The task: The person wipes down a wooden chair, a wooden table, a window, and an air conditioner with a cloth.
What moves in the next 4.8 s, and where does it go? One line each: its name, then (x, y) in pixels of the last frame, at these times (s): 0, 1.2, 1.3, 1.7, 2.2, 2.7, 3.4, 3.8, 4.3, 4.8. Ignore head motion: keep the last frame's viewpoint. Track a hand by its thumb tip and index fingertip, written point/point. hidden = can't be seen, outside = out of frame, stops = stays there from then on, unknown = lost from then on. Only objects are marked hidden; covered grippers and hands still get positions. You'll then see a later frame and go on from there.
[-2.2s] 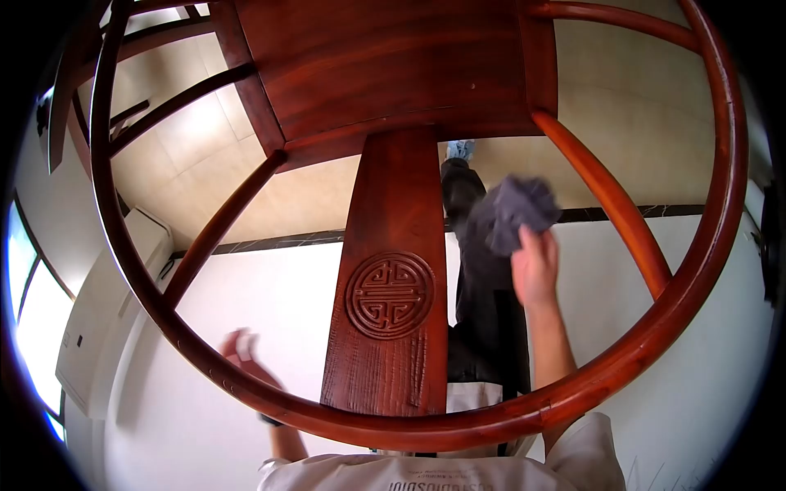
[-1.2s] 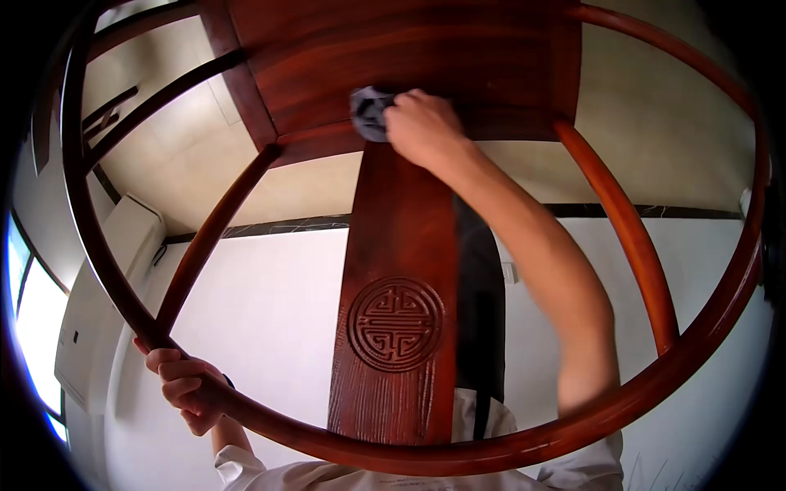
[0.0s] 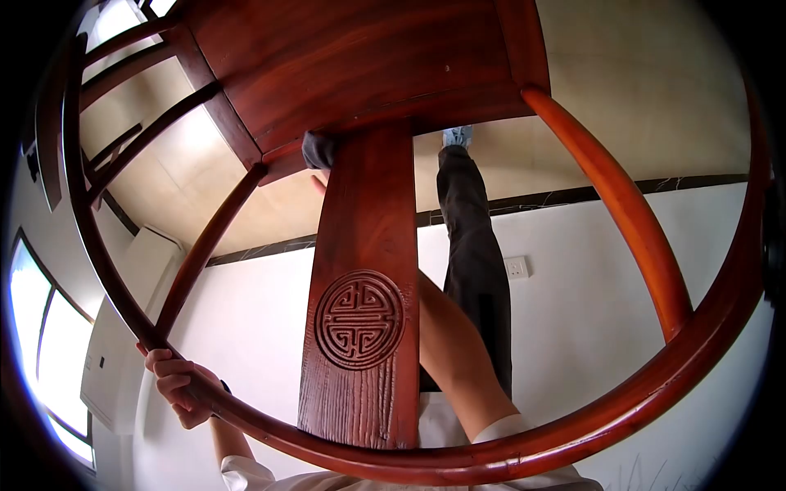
gray cleaning cloth: (318, 150) (455, 250) (441, 171) (323, 128) (298, 272) (567, 301) (644, 231) (542, 91) (477, 99) (518, 109)
right hand: (355, 202)/(347, 208) (411, 255)/(406, 242) (423, 198)/(423, 185) (338, 156)/(336, 155) (350, 327)/(348, 322) (574, 313)/(559, 295) (638, 281)/(657, 197) (527, 102)/(570, 97) (458, 105)/(473, 93) (546, 126)/(555, 121)

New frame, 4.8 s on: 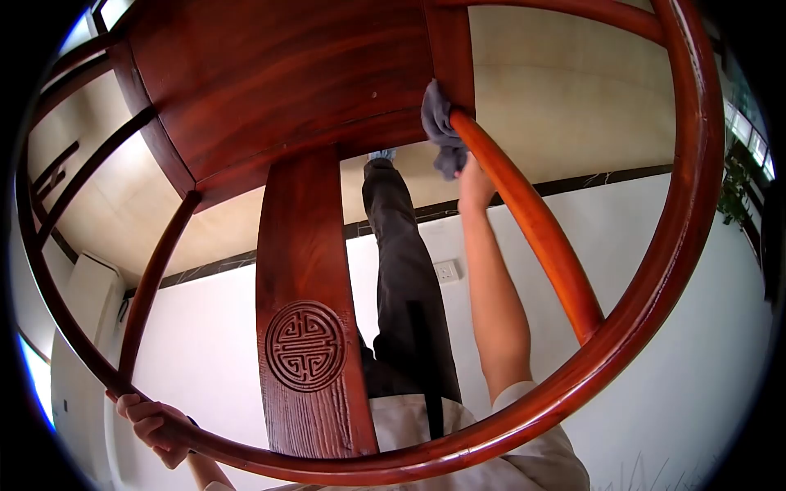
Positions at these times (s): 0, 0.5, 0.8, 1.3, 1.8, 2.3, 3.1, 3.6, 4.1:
gray cleaning cloth: (442, 129) (459, 91) (422, 52) (549, 85) (473, 5) outside outside hidden outside
left hand: (162, 441)/(159, 423) (161, 440)/(160, 424) (143, 434)/(152, 417) (129, 401)/(146, 398) (132, 403)/(151, 405) (136, 402)/(154, 409) (135, 396)/(148, 402) (124, 434)/(150, 422) (126, 440)/(134, 420)
right hand: (469, 144)/(478, 138) (462, 84)/(470, 69) (452, 43)/(465, 28) (555, 58)/(557, 46) outside outside outside unknown

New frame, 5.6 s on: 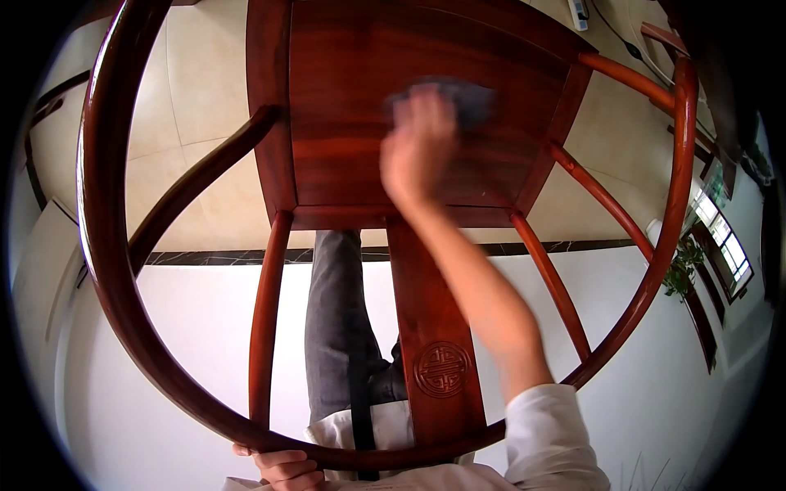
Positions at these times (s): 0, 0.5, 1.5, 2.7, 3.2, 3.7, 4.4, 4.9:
gray cleaning cloth: (452, 102) (534, 193) (553, 360) (610, 281) (621, 260) (630, 262) (748, 158) (741, 127)
left hand: outside/(320, 480) (308, 483)/(306, 481) (304, 483)/(308, 468) (445, 458)/(441, 447) (668, 301)/(667, 289) (694, 254)/(694, 242) (737, 175)/(749, 162) (739, 142)/(746, 132)
right hand: (405, 132)/(415, 111) (521, 197)/(531, 191) (570, 359)/(554, 339) (619, 277)/(616, 271) (631, 260)/(625, 254) (642, 255)/(637, 251) (690, 211)/(688, 205) (699, 232)/(695, 231)

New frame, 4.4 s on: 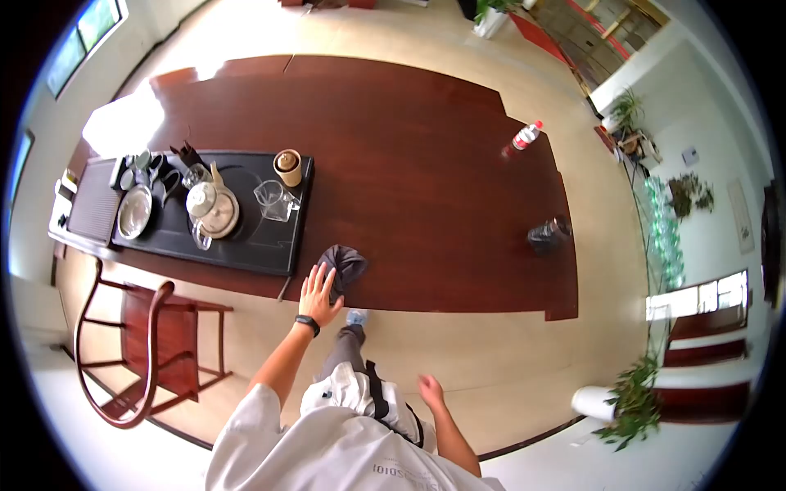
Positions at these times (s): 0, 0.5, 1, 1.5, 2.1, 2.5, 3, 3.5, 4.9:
gray cleaning cloth: (343, 266) (323, 250) (509, 270) (553, 297) (567, 227) (521, 219) (521, 219) (515, 211) (549, 296)
roll of black trash bags: (548, 233) (548, 233) (548, 233) (551, 238) (498, 236) (502, 228) (495, 230) (498, 233) (502, 229)
left hand: (339, 301)/(333, 271) (322, 266)/(311, 248) (505, 290)/(504, 264) (558, 244)/(565, 228) (508, 242)/(510, 220) (507, 238)/(507, 218) (503, 237)/(507, 220) (508, 240)/(512, 220) (511, 240)/(515, 221)
right hand: (417, 384)/(419, 379) (473, 398)/(471, 400) (520, 317)/(526, 311) (541, 304)/(554, 294) (551, 227)/(560, 219) (534, 223)/(530, 208) (526, 250)/(520, 230) (506, 228)/(511, 210) (542, 291)/(552, 284)

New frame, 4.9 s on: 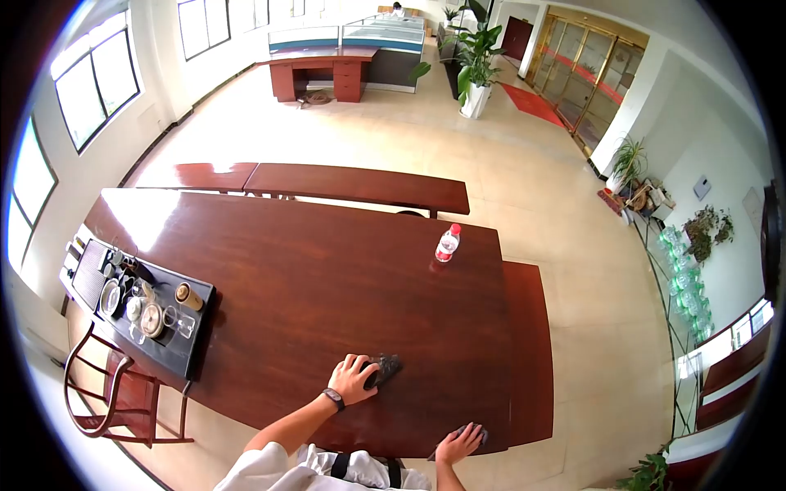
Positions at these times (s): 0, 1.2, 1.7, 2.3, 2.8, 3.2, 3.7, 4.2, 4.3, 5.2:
gray cleaning cloth: (464, 438) (224, 328) (443, 330) (481, 386) (442, 364) (252, 299) (218, 413) (263, 405) (279, 409) (468, 424)
roll of black trash bags: (381, 369) (217, 394) (292, 363) (317, 366) (309, 375) stops
left hand: (374, 387)/(377, 367) (208, 406)/(197, 391) (281, 378)/(280, 358) (316, 381)/(312, 352) (271, 381)/(262, 360) (215, 417)/(208, 406) (202, 408)/(200, 403) (267, 426)/(261, 410) (285, 430)/(278, 413) (462, 433)/(460, 424)
right hand: (457, 432)/(472, 424) (223, 341)/(218, 325) (439, 319)/(446, 306) (480, 377)/(492, 366) (430, 358)/(445, 350) (257, 318)/(254, 302) (228, 428)/(222, 425) (273, 413)/(270, 405) (286, 416)/(284, 408) (457, 446)/(470, 433)

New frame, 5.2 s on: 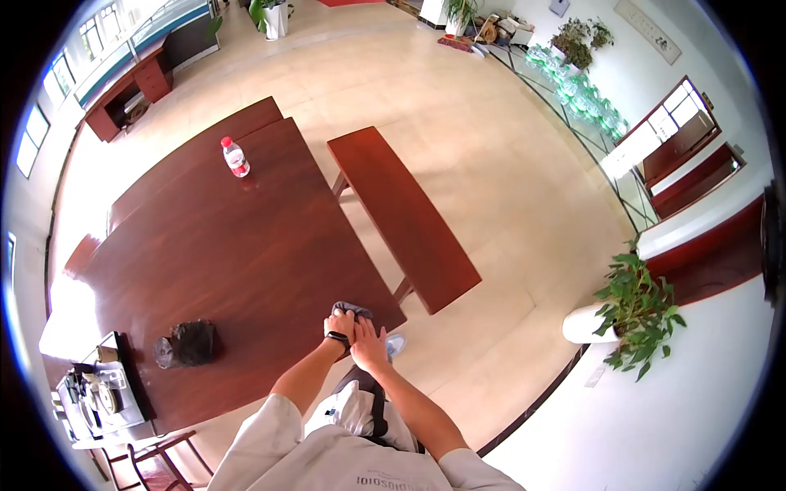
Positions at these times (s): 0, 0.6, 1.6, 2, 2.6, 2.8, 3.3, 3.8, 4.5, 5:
gray cleaning cloth: (351, 314) (361, 283) (334, 261) (320, 210) (286, 166) (286, 167) (276, 176) (277, 140) (275, 203) (325, 316)
water bottle with red cap: (235, 158) (235, 158) (235, 158) (235, 158) (235, 158) (235, 158) (235, 158) (235, 158) (215, 235) (217, 267)
left hand: (354, 326)/(347, 317) (365, 291)/(352, 282) (345, 262)/(325, 267) (330, 210)/(316, 219) (291, 163)/(284, 173) (290, 165)/(286, 173) (280, 171)/(278, 182) (281, 132)/(278, 140) (264, 195)/(269, 206) (311, 312)/(324, 322)
right hand: (353, 343)/(356, 322) (477, 331)/(478, 332) (554, 259)/(556, 259) (521, 167)/(523, 166) (460, 87)/(460, 84) (395, 56)/(395, 54) (329, 67)/(329, 64) (258, 104)/(251, 106) (225, 234)/(211, 246) (230, 263)/(218, 282)

